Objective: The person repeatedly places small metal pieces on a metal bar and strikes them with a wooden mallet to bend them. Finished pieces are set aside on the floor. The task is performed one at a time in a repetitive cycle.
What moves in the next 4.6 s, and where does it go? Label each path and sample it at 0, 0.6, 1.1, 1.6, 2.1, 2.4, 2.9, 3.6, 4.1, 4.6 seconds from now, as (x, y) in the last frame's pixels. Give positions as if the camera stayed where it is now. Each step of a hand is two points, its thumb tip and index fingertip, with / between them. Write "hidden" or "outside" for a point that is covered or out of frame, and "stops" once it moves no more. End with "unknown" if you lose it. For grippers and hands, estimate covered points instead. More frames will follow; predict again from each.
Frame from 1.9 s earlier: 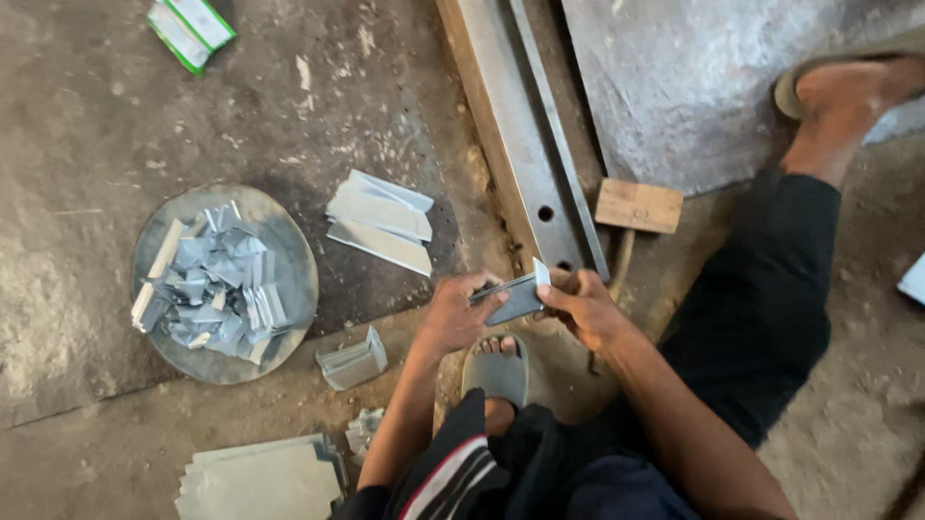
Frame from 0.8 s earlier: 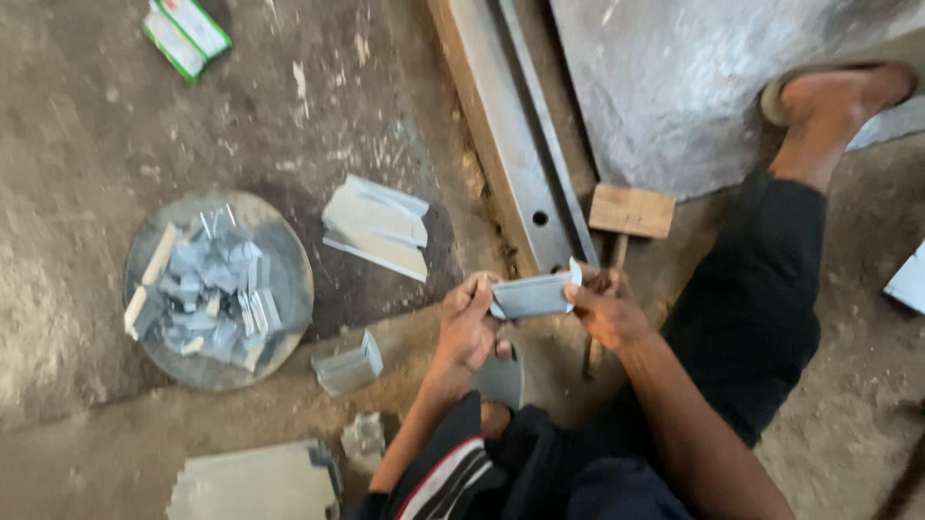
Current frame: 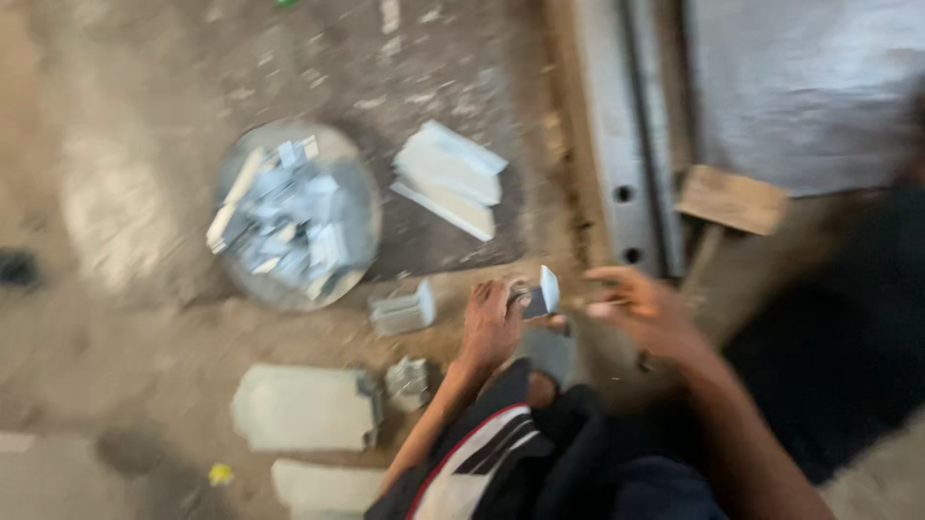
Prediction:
small bent metal piece: (535, 298) (406, 306) hidden hidden hidden hidden hidden hidden hidden hidden
small sheet metal piece: (448, 211) (448, 211) (448, 211) (438, 207) (435, 206) (441, 198) (624, 246) (646, 251) (635, 258) (602, 214)
left hand: (521, 301)/(522, 285) (416, 313)/(398, 298) (466, 226)/(481, 199) (440, 216)/(455, 208) (431, 206)/(447, 192) (433, 201)/(444, 189) (609, 266)/(614, 222) (621, 275)/(636, 220) (617, 250)/(626, 233) (590, 215)/(601, 201)
right hand: (601, 310)/(596, 283) (613, 321)/(602, 313) (635, 330)/(628, 323) (608, 332)/(603, 325) (615, 335)/(610, 329) (601, 338)/(599, 332) (626, 263)/(628, 247) (659, 264)/(675, 233) (658, 260)/(653, 260) (684, 251)/(700, 239)

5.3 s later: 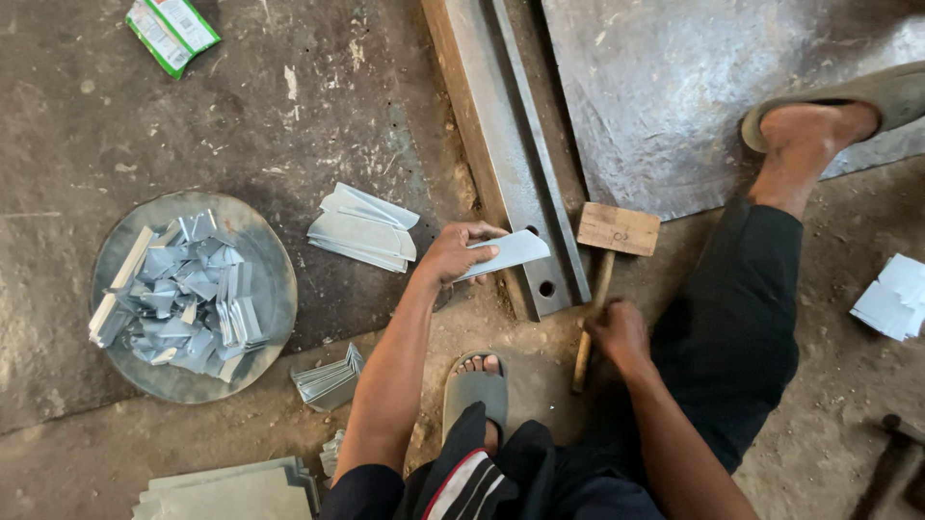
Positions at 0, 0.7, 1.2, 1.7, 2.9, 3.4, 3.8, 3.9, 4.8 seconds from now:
wooden mallet: (613, 244) (605, 276) (567, 267) (631, 250) (586, 220) (636, 227) stops
small sheet metal piece: (504, 253) (505, 249) (495, 247) (507, 247) (498, 245) (538, 299) (544, 279) (548, 300) (527, 268)
left hand: (495, 252)/(505, 237) (491, 247)/(505, 234) (492, 245)/(502, 232) (501, 242)/(495, 230) (492, 246)/(487, 232) (539, 288)/(551, 232) (520, 306)/(523, 285) (516, 310)/(521, 287) (517, 289)/(521, 255)
right hand: (584, 320)/(604, 317) (606, 360)/(602, 373) (592, 358)/(595, 385) (603, 330)/(594, 364) (603, 319)/(614, 339) (555, 303)/(552, 294) (551, 302)/(547, 290) (553, 300)/(547, 290) (552, 285)/(561, 270)

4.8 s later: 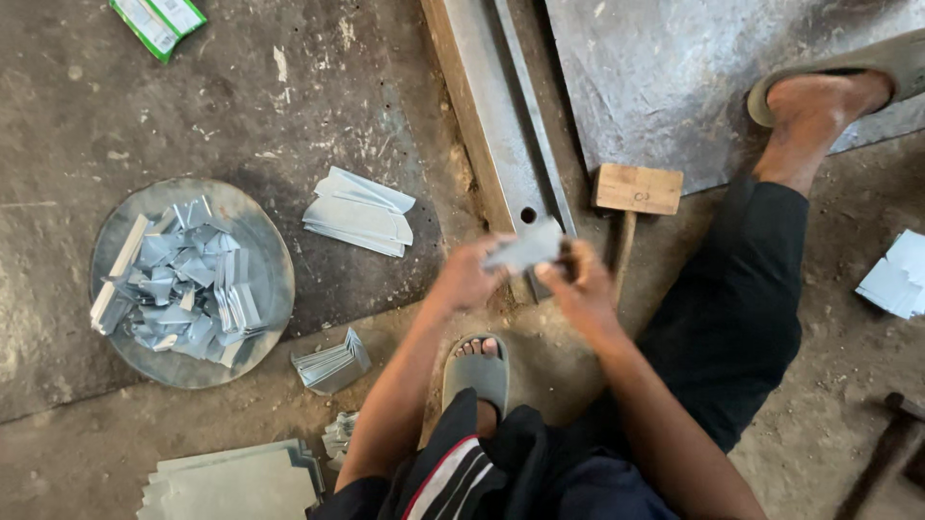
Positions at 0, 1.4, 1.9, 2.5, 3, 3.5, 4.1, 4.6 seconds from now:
wooden mallet: (634, 205) (607, 232) (643, 234) (561, 205) (560, 242) (631, 208) stops
small sheet metal piece: (525, 248) (500, 213) (504, 214) (494, 218) (490, 221) (517, 250) (525, 281) (531, 291)
left hand: (514, 270)/(519, 236) (491, 222)/(496, 197) (496, 221)/(494, 202) (505, 218)/(499, 200) (495, 222)/(491, 206) (512, 254)/(510, 234) (500, 285)/(496, 268) (501, 287)/(502, 256)
right hand: (550, 266)/(560, 250) (607, 337)/(591, 346) (599, 301)/(591, 332) (588, 291)/(591, 329) (588, 308)/(599, 309) (594, 269)/(602, 253) (553, 284)/(552, 274) (576, 275)/(578, 284)

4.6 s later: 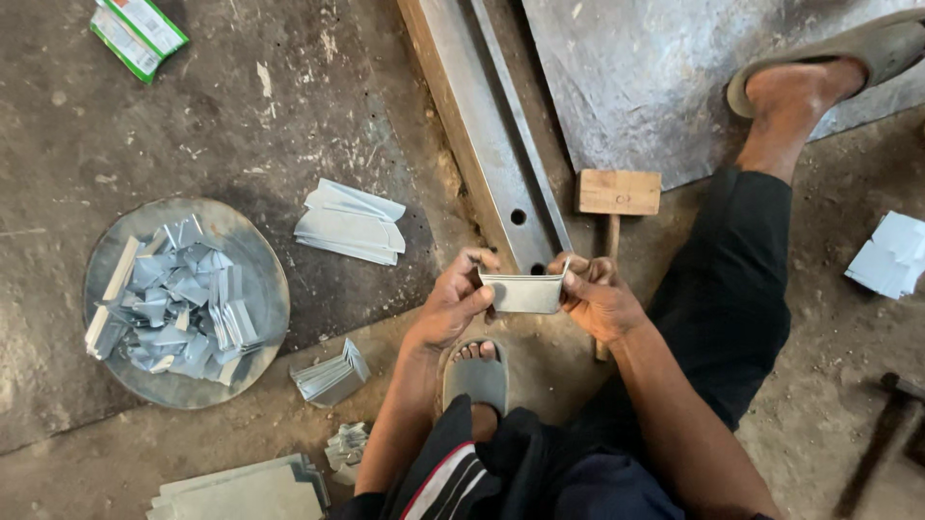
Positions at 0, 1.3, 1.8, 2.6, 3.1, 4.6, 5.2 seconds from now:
wooden mallet: (617, 207) (617, 207) (619, 202) (546, 205) (570, 185) (613, 189) (553, 204)
small sheet metal piece: (523, 292) (519, 272) (490, 226) (492, 218) (491, 221) stops
left hand: (493, 289)/(493, 258) (511, 278)/(513, 257) (482, 242)/(481, 209) stops
right hand: (567, 273)/(570, 282) (542, 285)/(538, 269) (584, 276)/(591, 282) (564, 297)/(567, 312) (578, 285)/(583, 308) (604, 283)/(587, 313) (583, 279)/(575, 313)

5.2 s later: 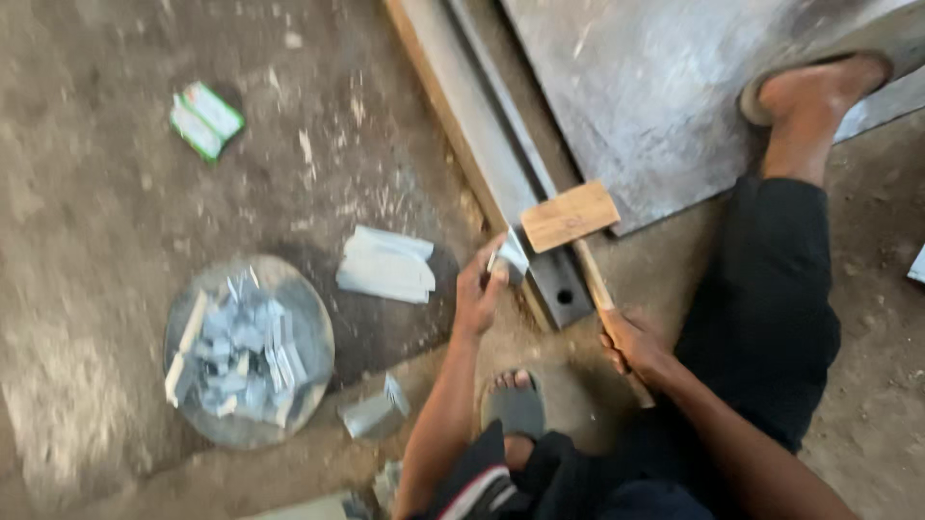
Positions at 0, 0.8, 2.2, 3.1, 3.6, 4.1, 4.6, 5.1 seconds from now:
wooden mallet: (575, 231) (647, 231) (667, 304) (598, 234) (579, 231) (568, 251) (584, 241) (648, 228)
small sheet metal piece: (509, 257) (564, 304) (507, 239) (503, 238) (500, 241) (493, 244) (500, 245) (414, 403)
left hand: (504, 270)/(502, 241) (552, 303)/(564, 303) (502, 231)/(501, 215) (500, 236)/(499, 220) (498, 237)/(498, 224) (498, 238)/(497, 226) (496, 237)/(495, 224) (415, 398)/(399, 396)
right hand: (613, 302)/(609, 336) (584, 292)/(584, 286) (620, 363)/(617, 370) (618, 343)/(620, 355) (613, 323)/(617, 353) (612, 331)/(617, 360) (616, 323)/(618, 350) (653, 296)/(648, 316)

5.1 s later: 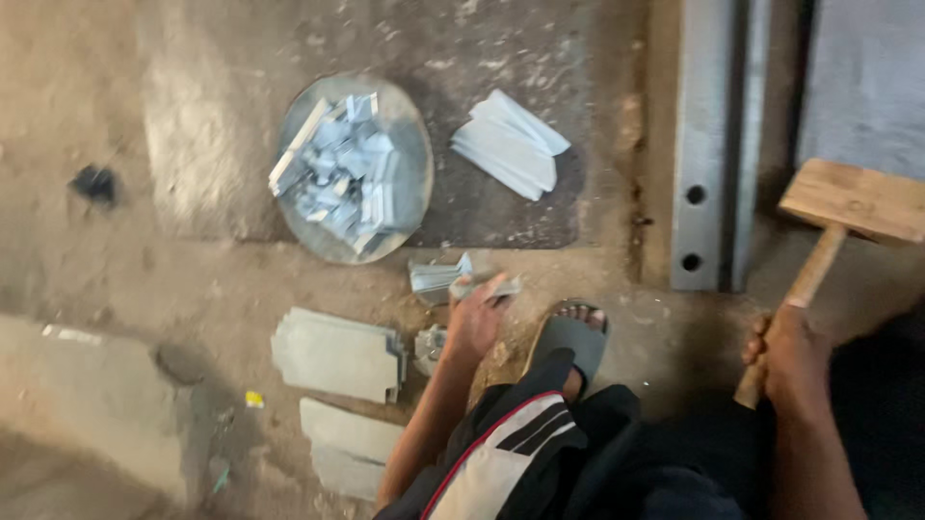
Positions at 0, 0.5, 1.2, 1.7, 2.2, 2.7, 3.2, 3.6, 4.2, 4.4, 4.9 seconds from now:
wooden mallet: (846, 222) (813, 205) (849, 211) (868, 218) stops
small sheet metal piece: (486, 289) (445, 293) hidden hidden hidden hidden hidden hidden hidden hidden hidden
flat sheet metal strip: (506, 150) (506, 150) (506, 150) (522, 161) (569, 167) (644, 267) (624, 277) (535, 145) stops
flat sheet metal strip: hidden hidden hidden hidden (599, 154) (710, 276) (688, 268) (653, 273) (654, 279) (659, 277) (666, 268)
left hand: (489, 285)/(474, 276) (424, 280)/(430, 291) (486, 222)/(476, 197) (509, 171)/(519, 134) (544, 175)/(557, 152) (643, 261)/(645, 248) (615, 265)/(619, 250) (508, 160)/(509, 145) (619, 276)/(638, 245) (623, 264)/(631, 243) (639, 264)/(647, 241)
right hand: (796, 300)/(774, 318) (781, 280)/(757, 300) (765, 291)/(758, 311) (763, 316)/(763, 334) (746, 300)/(782, 272) (705, 285)/(699, 274) (673, 294)/(669, 279) (647, 307)/(643, 296) (657, 285)/(654, 274) (692, 294)/(695, 278) (685, 299)/(712, 262)

